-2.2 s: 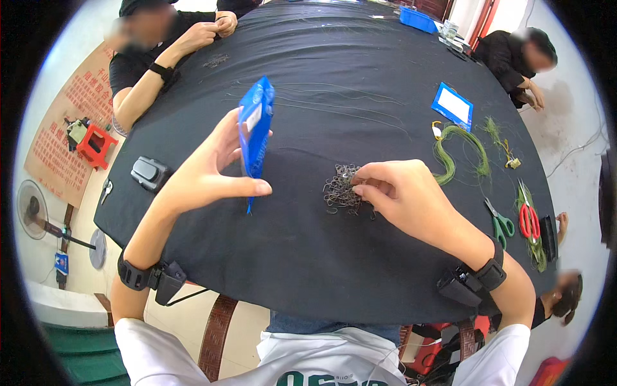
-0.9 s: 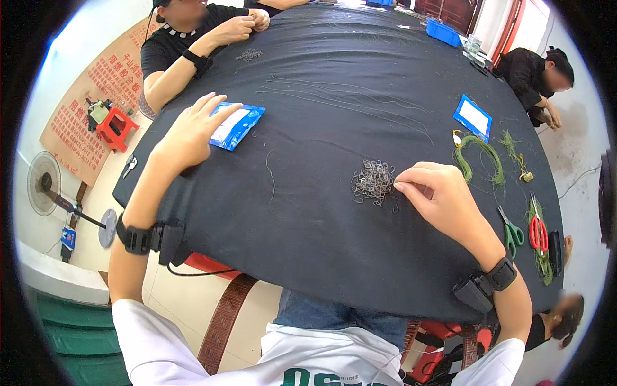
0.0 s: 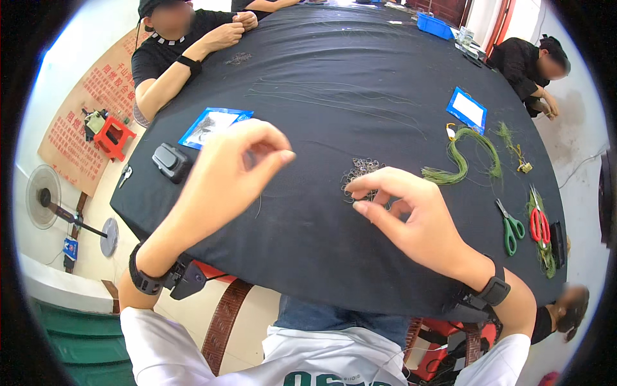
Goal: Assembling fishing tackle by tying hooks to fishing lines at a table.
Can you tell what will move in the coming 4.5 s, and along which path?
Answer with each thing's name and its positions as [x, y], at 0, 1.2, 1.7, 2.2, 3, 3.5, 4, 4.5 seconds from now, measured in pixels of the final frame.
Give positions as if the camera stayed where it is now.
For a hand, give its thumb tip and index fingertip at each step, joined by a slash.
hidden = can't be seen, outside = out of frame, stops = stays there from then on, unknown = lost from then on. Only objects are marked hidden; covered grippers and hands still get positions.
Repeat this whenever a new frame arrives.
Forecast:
long strand of green fishing line: hidden hidden hidden hidden hidden hidden [485, 173] [442, 186]
left hand: [286, 163]/[276, 153] [303, 176]/[309, 169] [229, 140]/[231, 136] [231, 142]/[233, 130] [237, 144]/[230, 142] [294, 144]/[294, 144] [395, 186]/[397, 181] [403, 199]/[409, 196]
right hand: [370, 202]/[358, 187] [482, 117]/[475, 123] [510, 118]/[510, 115] [492, 109]/[493, 102] [457, 140]/[457, 135] [494, 150]/[494, 149] [484, 166]/[486, 165] [458, 170]/[449, 165]

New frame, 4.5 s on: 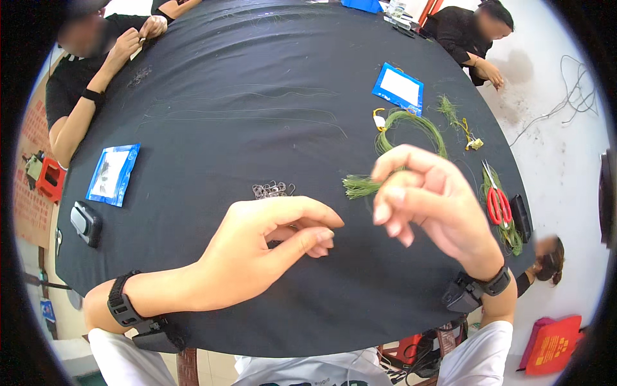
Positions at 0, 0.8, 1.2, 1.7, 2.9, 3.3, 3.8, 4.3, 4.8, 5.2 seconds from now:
long strand of green fishing line: [371, 212] [371, 205] [371, 198] [336, 257] [343, 248] [336, 252] [339, 252] [337, 256] stops
left hand: [321, 232]/[331, 225] [322, 246]/[329, 245] [315, 227]/[322, 235] [321, 266]/[326, 257] [317, 256]/[326, 247] [318, 259]/[324, 251] [321, 261]/[329, 250] [318, 260]/[327, 249] [319, 261]/[326, 250] [316, 254]/[323, 246]
right hand: [392, 188]/[380, 179] [417, 189]/[417, 190] [421, 171]/[417, 173] [348, 255]/[323, 229] [353, 257]/[346, 234] [344, 273]/[337, 242] [349, 255]/[336, 253] [349, 260]/[337, 255] [347, 257]/[334, 255] [343, 257]/[334, 255]

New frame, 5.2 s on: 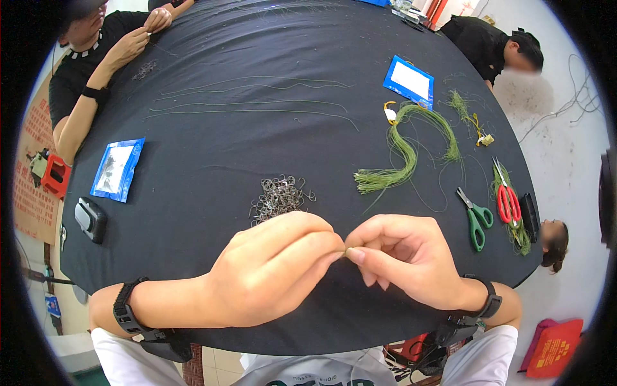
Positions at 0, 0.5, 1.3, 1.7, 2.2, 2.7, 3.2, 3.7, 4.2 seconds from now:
long strand of green fishing line: [345, 252] [353, 107] [332, 61] [330, 81] [361, 239] [361, 236] [363, 239] [358, 227] [359, 215]
left hand: [327, 249]/[335, 242] [243, 102]/[258, 110] [156, 58]/[179, 48] [153, 58]/[178, 49] [337, 224]/[350, 231] [340, 239]/[347, 237] [345, 247]/[347, 240] [333, 235]/[337, 229] [331, 217]/[337, 227]
right hand: [355, 253]/[345, 250] [458, 135]/[450, 136] [463, 129]/[460, 132] [463, 130]/[460, 134] [382, 238]/[382, 230] [386, 236]/[387, 227] [396, 234]/[389, 228] [371, 231]/[355, 201] [370, 228]/[376, 198]

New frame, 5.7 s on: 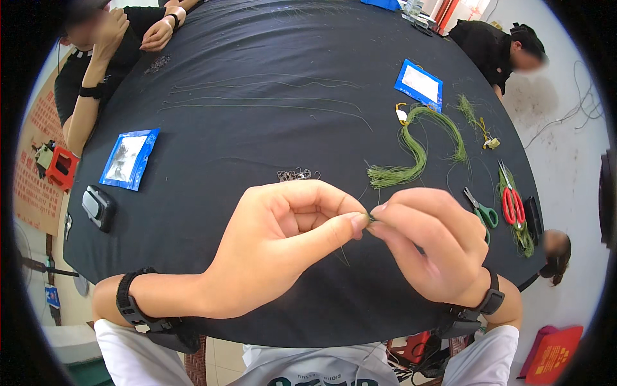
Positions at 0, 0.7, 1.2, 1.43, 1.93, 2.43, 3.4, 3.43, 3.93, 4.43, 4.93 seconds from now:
long strand of green fishing line: [370, 218] [371, 216] [369, 213] [370, 217] [369, 214] [365, 208] [377, 228] [377, 228] [379, 231] [378, 227] [369, 229]
left hand: [359, 216]/[362, 212] [357, 221]/[357, 217] [352, 220]/[356, 211] [351, 225]/[355, 217] [348, 220]/[351, 213] [349, 213]/[352, 207] [347, 243]/[362, 232] [348, 243]/[362, 233] [345, 239]/[360, 230] [346, 243]/[359, 233] [345, 239]/[357, 228]
right hand: [381, 225]/[387, 199] [389, 214]/[385, 202] [378, 219]/[369, 204] [385, 214]/[381, 200] [389, 216]/[388, 209] [375, 220]/[375, 211] [394, 226]/[397, 214] [394, 224]/[396, 213] [393, 229]/[397, 217] [392, 214]/[392, 207] [362, 250]/[363, 241]

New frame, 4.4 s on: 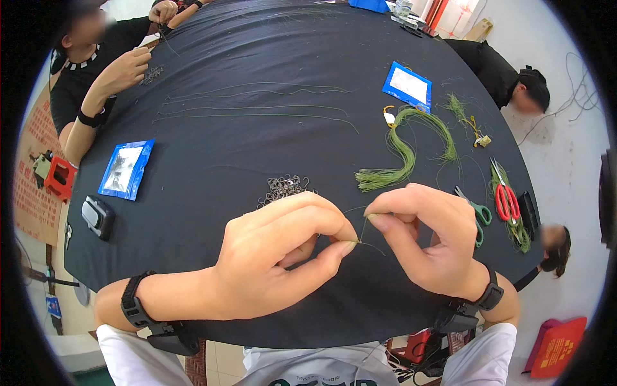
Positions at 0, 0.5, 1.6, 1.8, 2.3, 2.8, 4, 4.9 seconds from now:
long strand of green fishing line: [363, 230] [355, 232] [358, 242] [355, 240] [366, 246] [366, 245] [365, 245] [361, 244]
small metal fishing hook: [358, 242] [353, 236] [357, 245] [354, 241] [362, 253] [366, 259] [365, 256] [360, 247]
left hand: [334, 246]/[344, 236] [332, 242]/[341, 231] [333, 248]/[343, 235] [330, 244]/[339, 230] [334, 250]/[348, 244] [342, 259]/[354, 250] [335, 253]/[350, 247] [334, 249]/[344, 239]
right hand: [378, 216]/[376, 210] [350, 252]/[350, 244] [354, 255]/[351, 245] [357, 263]/[352, 253] [388, 246]/[383, 225] [380, 229]/[377, 217] [380, 232]/[380, 220] [354, 258]/[353, 252]

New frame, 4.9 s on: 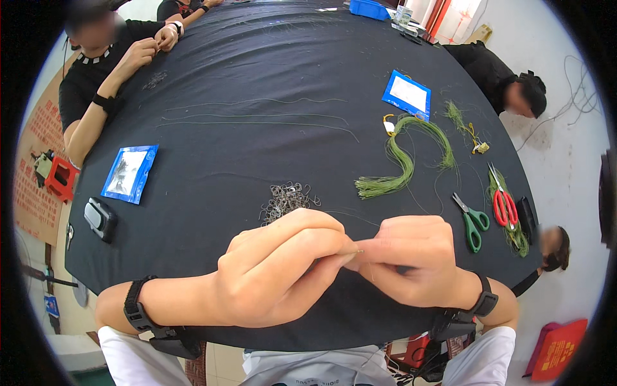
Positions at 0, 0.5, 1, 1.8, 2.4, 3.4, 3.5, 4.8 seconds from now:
small metal fishing hook: [360, 251] [363, 264] [359, 249] [360, 253] [362, 263] [362, 245] stops
left hand: [335, 253]/[344, 243] [335, 257]/[352, 255] [333, 248]/[348, 241] [335, 253]/[348, 248] [341, 260]/[349, 252] [333, 233]/[341, 224] [335, 237]/[345, 229] [339, 257]/[355, 217]
right hand: [353, 262]/[352, 255] [377, 242]/[377, 231] [368, 280]/[363, 268] [375, 286]/[360, 267] [363, 254]/[356, 240] [375, 251]/[363, 223] [370, 257]/[360, 232] [376, 246]/[361, 242]

